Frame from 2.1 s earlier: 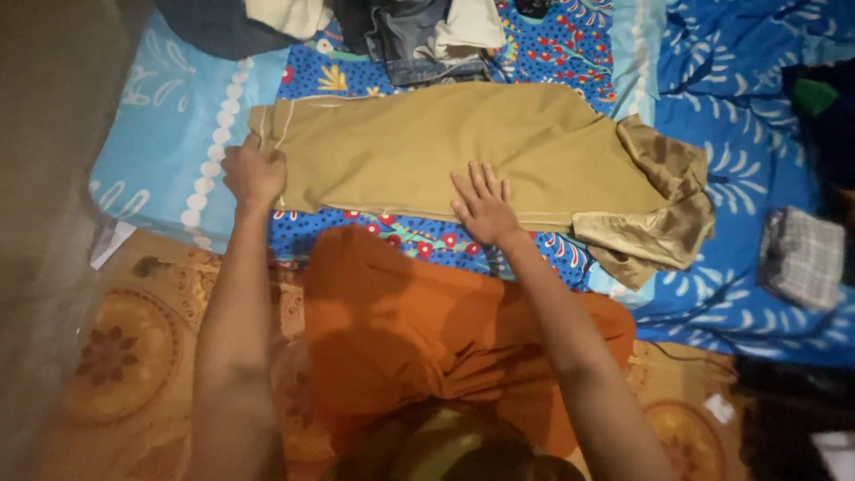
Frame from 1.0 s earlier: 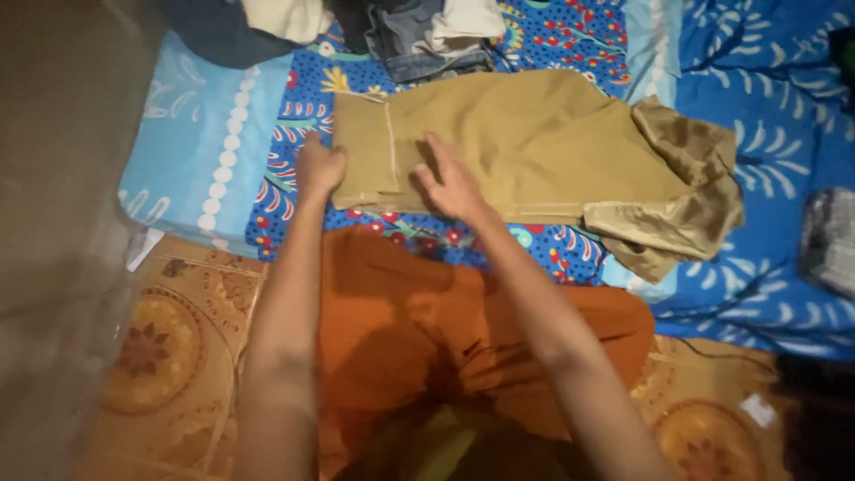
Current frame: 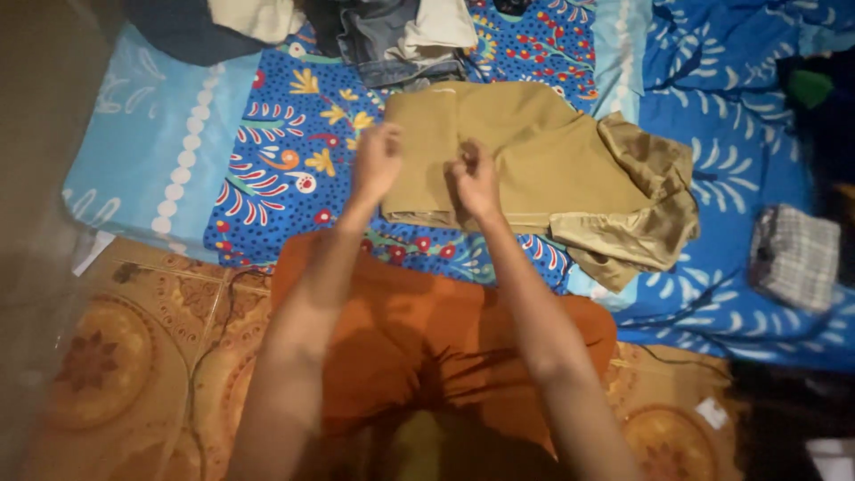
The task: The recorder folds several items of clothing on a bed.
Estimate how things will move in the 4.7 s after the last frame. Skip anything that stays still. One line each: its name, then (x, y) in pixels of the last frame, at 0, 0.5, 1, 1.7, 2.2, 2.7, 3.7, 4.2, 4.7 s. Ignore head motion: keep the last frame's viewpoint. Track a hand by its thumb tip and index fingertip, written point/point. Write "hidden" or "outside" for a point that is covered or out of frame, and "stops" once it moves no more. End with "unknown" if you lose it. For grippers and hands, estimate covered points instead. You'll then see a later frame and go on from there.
khaki trousers: (534, 160) (517, 146) (509, 129) (557, 137) (509, 138) (517, 134) (551, 154) (560, 180) (571, 184)
left hand: (396, 141)/(401, 132) (394, 138)/(398, 131) (410, 96)/(397, 75) (461, 121)/(450, 122) (421, 102)/(408, 84) (456, 104)/(451, 91) (563, 143)/(570, 135) (559, 159)/(562, 129) (544, 205)/(510, 185)
right hand: (458, 161)/(469, 140) (403, 159)/(416, 128) (389, 169)/(412, 112) (487, 145)/(498, 119) (437, 127)/(434, 107) (537, 147)/(551, 122) (586, 148)/(600, 130) (558, 229)/(598, 186) (579, 201)/(579, 194)

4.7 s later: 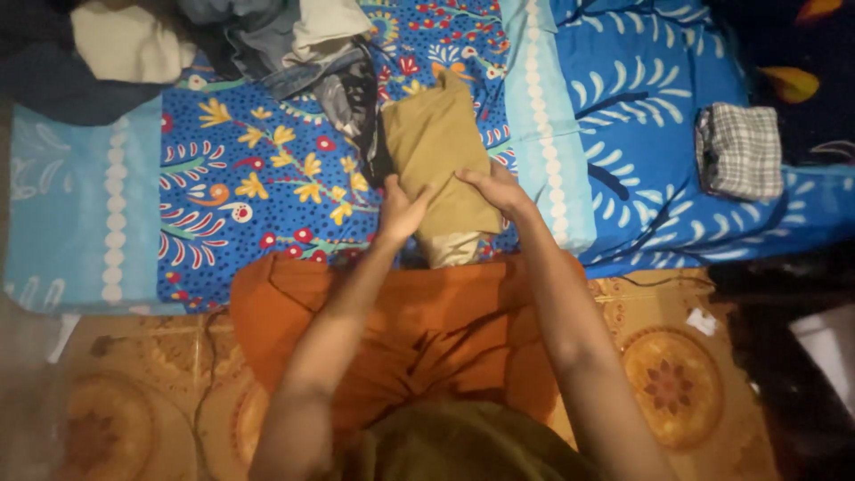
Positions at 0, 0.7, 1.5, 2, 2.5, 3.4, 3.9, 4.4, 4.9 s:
khaki trousers: (440, 160) (619, 148) (678, 125) (679, 142) stops
light blue jeans: (274, 43) (274, 43) (274, 43) (274, 43) (274, 43) (298, 88) (339, 158) (426, 135) (425, 126)
left hand: (430, 185)/(395, 173) (612, 174)/(569, 133) (607, 189)/(603, 150) (390, 163)/(367, 129) (320, 114)/(284, 83) (413, 209)/(417, 196) (490, 271)/(490, 262) (330, 160)/(319, 103) (378, 167)/(357, 115)
right hand: (458, 173)/(464, 163) (637, 163)/(633, 150) (642, 160)/(660, 134) (436, 136)/(434, 109) (355, 90)/(347, 64) (438, 151)/(440, 155) (436, 207)/(436, 157) (584, 115)/(584, 93) (556, 203)/(563, 172)

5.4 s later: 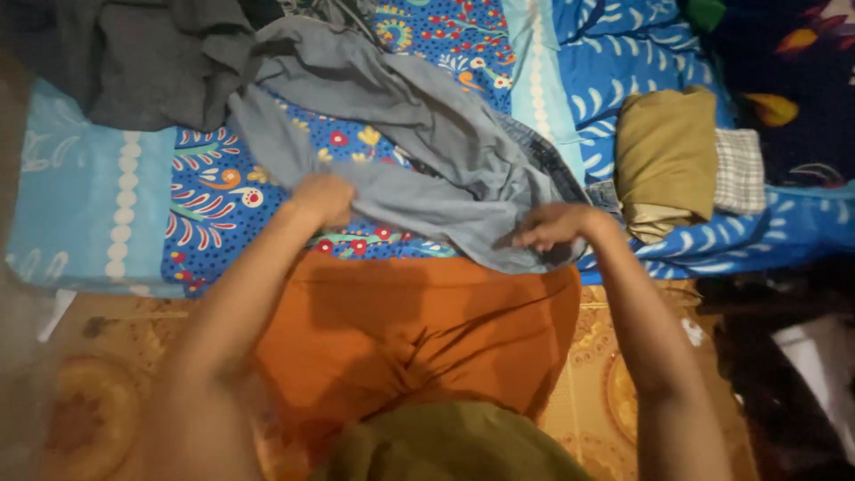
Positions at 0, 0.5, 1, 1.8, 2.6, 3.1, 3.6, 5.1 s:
light blue jeans: (421, 160) (424, 162) (425, 165) (434, 169) (404, 177) (363, 163) (377, 148) (384, 195)
left hand: (342, 215)/(339, 206) (335, 145)/(326, 108) (343, 111)/(340, 94) (230, 181)/(219, 172) (265, 171)/(275, 157) (137, 125)/(125, 113) (93, 120)/(89, 102) (210, 191)/(185, 194)
right hand: (522, 247)/(528, 252) (529, 113)/(534, 104) (504, 136)/(519, 133) (653, 88)/(680, 59) (535, 112)/(525, 82) (524, 129)/(518, 113) (613, 59)/(613, 56) (577, 197)/(607, 201)

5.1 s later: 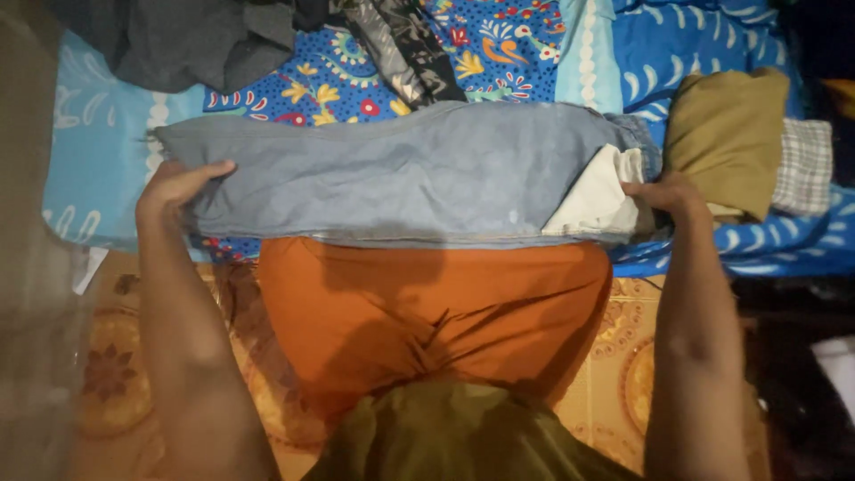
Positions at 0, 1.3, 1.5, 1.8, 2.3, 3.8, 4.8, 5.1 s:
light blue jeans: (414, 176) (377, 115) (384, 113) (383, 111) (386, 94) (394, 123) (377, 133) (381, 129)
left hand: (229, 164)/(201, 163) (141, 139)/(86, 152) (258, 172)/(230, 141) (282, 178)/(277, 169) (228, 157)/(231, 133) (94, 217)/(133, 198) (139, 184)/(148, 193) (160, 175)/(146, 176)
right hand: (623, 189)/(655, 195) (644, 72)/(684, 26) (549, 133)/(553, 93) (513, 150)/(508, 135) (543, 73)/(552, 70) (548, 161)/(541, 143) (581, 101)/(608, 74) (380, 89)/(383, 55)

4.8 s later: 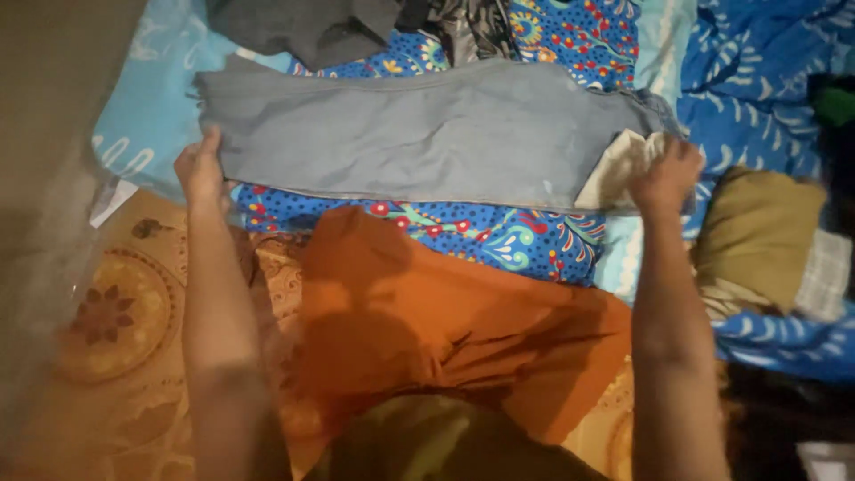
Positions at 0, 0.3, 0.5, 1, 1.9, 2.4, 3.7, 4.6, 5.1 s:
light blue jeans: (441, 140) (442, 139) (446, 130) (509, 130) (521, 138) (506, 135) (541, 137) (550, 140) (551, 141)
left hand: (212, 130)/(215, 141) (234, 127)/(219, 125) (240, 110)/(224, 103) (438, 116)/(434, 99) (396, 104)/(362, 117) (381, 96)/(366, 92) (522, 83)/(508, 84) (476, 85)/(468, 83) (458, 68)/(456, 72)
right hand: (637, 158)/(669, 140) (463, 99)/(473, 70) (398, 115)/(395, 90) (467, 96)/(429, 91) (443, 101)/(435, 82) (434, 107)/(407, 95) (500, 196)/(515, 170) (485, 215)/(474, 191) (487, 222)/(474, 197)

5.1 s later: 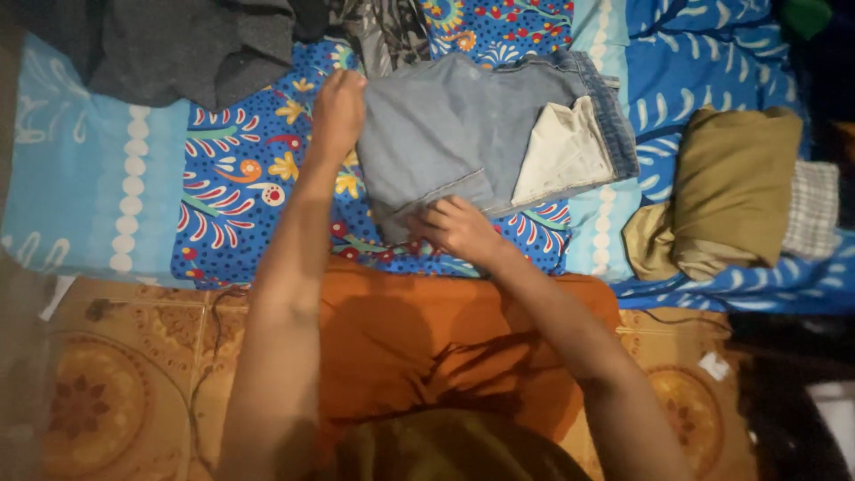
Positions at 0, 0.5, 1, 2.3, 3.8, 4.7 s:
light blue jeans: (481, 140) (489, 131) (432, 166) (490, 138) (483, 155) (764, 162)
left hand: (362, 82)/(361, 86) (388, 120)/(379, 140) (329, 132)/(304, 130) (521, 63)/(504, 50) (458, 167)/(445, 149) (711, 164)/(695, 146)
right hand: (429, 245)/(408, 224) (445, 136)/(451, 96) (375, 171)/(380, 138) (554, 214)/(528, 185) (527, 181)/(534, 178) (818, 196)/(826, 185)

